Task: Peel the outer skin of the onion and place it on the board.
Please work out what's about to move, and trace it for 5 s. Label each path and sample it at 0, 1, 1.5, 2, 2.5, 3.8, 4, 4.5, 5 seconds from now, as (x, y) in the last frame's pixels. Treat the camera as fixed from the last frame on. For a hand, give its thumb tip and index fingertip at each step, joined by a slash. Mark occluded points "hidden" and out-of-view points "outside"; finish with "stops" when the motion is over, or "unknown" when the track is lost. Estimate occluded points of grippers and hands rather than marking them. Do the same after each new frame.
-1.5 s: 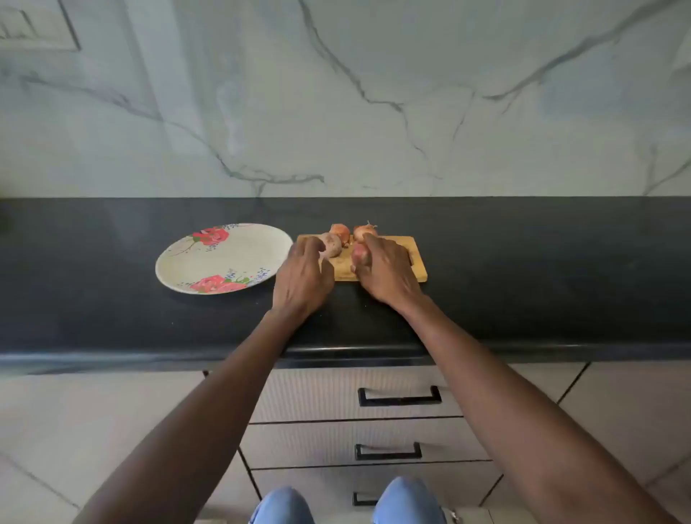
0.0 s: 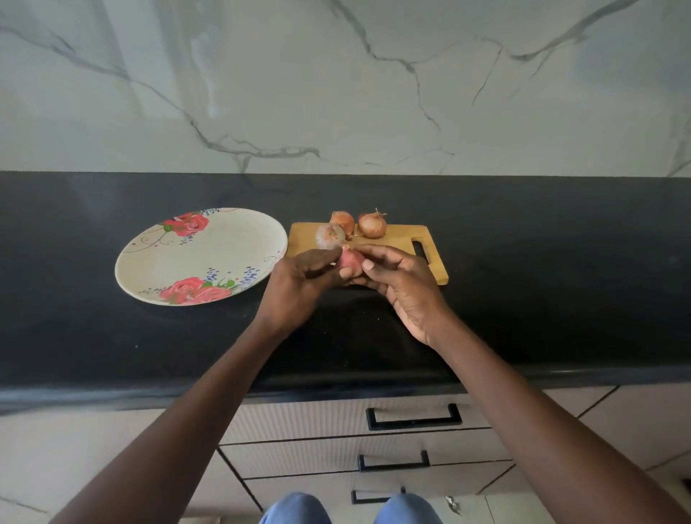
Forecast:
small red onion: (351, 261) (345, 274) (345, 275) (344, 277) (350, 274) (347, 277) (349, 276) (354, 275) (361, 268)
left hand: (345, 268)/(345, 251) (357, 290)/(344, 263) (357, 289)/(345, 263) (352, 296)/(345, 266) (342, 284)/(343, 265) (335, 266)/(341, 261) (336, 267)/(340, 261) (333, 273)/(336, 277) (327, 270)/(331, 273)
right hand: (364, 267)/(356, 248) (358, 269)/(356, 265) (357, 269)/(356, 265) (357, 271)/(348, 268) (360, 273)/(352, 259) (338, 289)/(344, 276) (337, 290)/(339, 272) (339, 290)/(343, 272) (353, 275)/(352, 262)

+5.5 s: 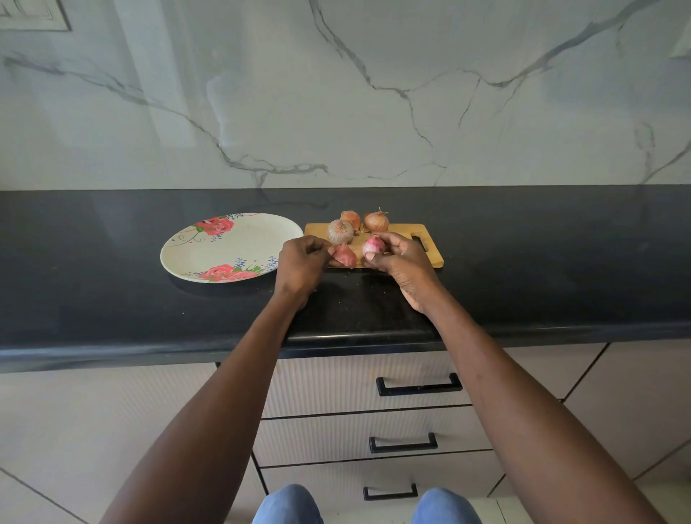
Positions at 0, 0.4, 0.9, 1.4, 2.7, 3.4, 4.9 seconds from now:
small red onion: (375, 247) (374, 249) (373, 249) (352, 240) (359, 244) stops
large piece of reddish onion skin: (343, 256) (347, 265) stops
left hand: (332, 248)/(335, 250) (341, 255)/(340, 253) (335, 246)/(340, 248) (350, 246)/(347, 231) (340, 248)/(343, 253) (343, 248)/(346, 250) (335, 242)/(340, 254)
right hand: (364, 260)/(366, 238) (373, 249)/(368, 245) (375, 250)/(370, 244) (358, 244)/(354, 233) (355, 249)/(355, 232) (353, 251)/(355, 237) (354, 257)/(358, 240)

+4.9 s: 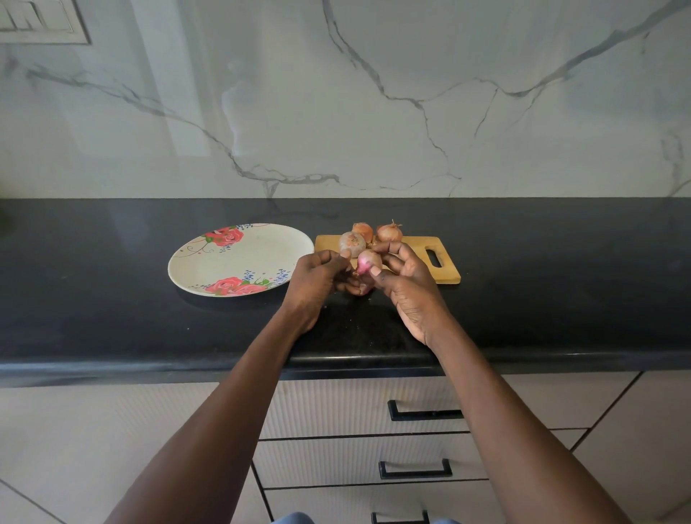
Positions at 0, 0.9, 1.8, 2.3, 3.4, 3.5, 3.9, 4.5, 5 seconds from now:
left hand: (347, 256)/(352, 268) (352, 260)/(352, 266) (355, 255)/(362, 266) (352, 259)/(358, 268) (343, 255)/(349, 264) (341, 256)/(345, 259) (360, 256)/(363, 244) (348, 247)/(355, 244) (343, 257)/(343, 252)

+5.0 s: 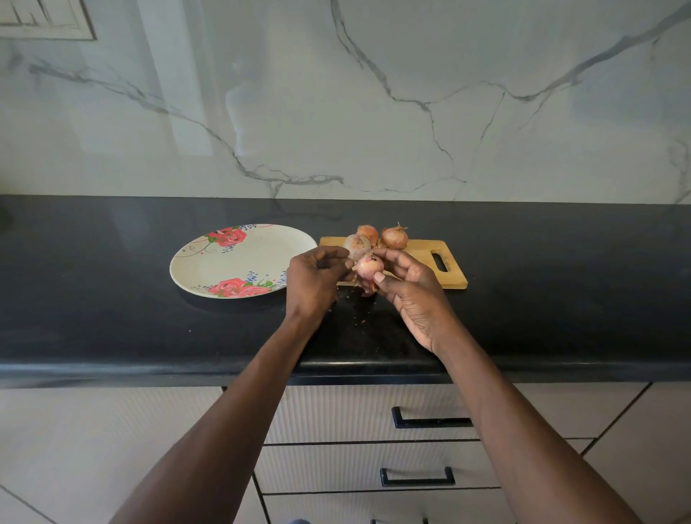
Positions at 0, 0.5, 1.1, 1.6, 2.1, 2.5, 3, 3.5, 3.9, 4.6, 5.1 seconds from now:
left hand: (349, 260)/(349, 254) (368, 265)/(373, 250) (357, 258)/(362, 259) (362, 260)/(366, 255) (343, 249)/(348, 255) (367, 256)/(363, 262) (350, 250)/(349, 261) (369, 251)/(358, 260) (356, 252)/(351, 263) (356, 258)/(358, 263) (375, 266)/(378, 241)
right hand: (370, 279)/(369, 252) (379, 264)/(375, 246) (366, 282)/(367, 250) (372, 270)/(377, 254) (372, 271)/(373, 251) (367, 275)/(382, 256) (369, 277)/(376, 254) (371, 265)/(376, 251) (373, 265)/(372, 257) (374, 265)/(378, 248) (388, 257)/(384, 244)

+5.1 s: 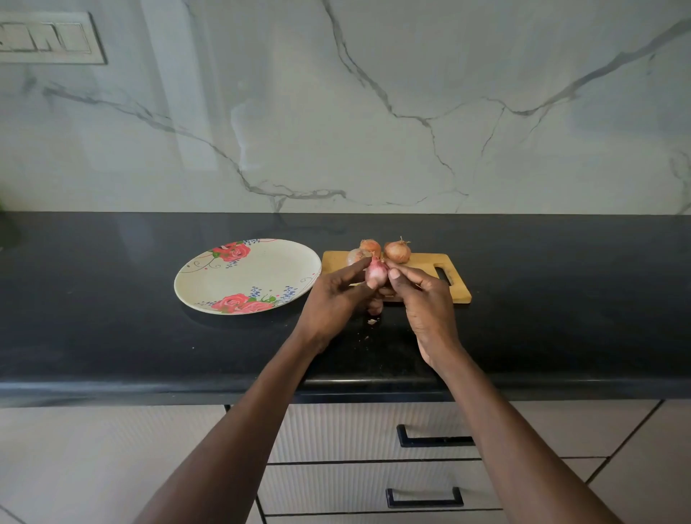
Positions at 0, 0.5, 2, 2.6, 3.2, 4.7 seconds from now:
left hand: (378, 281)/(381, 257) (378, 287)/(375, 275) (384, 291)/(377, 275) (377, 281)/(387, 275) (368, 277)/(379, 277) (359, 277)/(367, 275)
right hand: (391, 272)/(387, 259) (386, 278)/(384, 270) (388, 276)/(386, 268) (394, 270)/(386, 271) (391, 271)/(382, 274) (393, 291)/(388, 279)

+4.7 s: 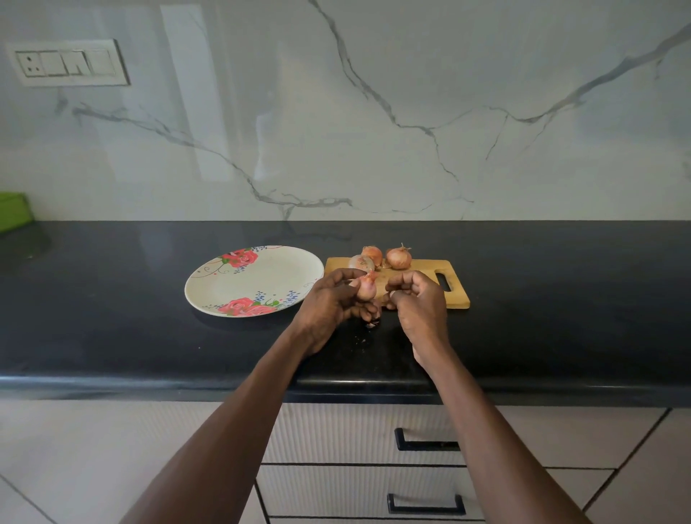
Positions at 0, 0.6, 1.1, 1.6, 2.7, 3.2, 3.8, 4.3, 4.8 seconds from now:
right hand: (391, 296)/(385, 284) (380, 284)/(375, 285) (378, 285)/(377, 274) (375, 288)/(373, 278) (380, 294)/(376, 286) (373, 288)/(372, 288) (372, 286)/(370, 294) (379, 288)/(375, 268) (375, 288)/(372, 275)

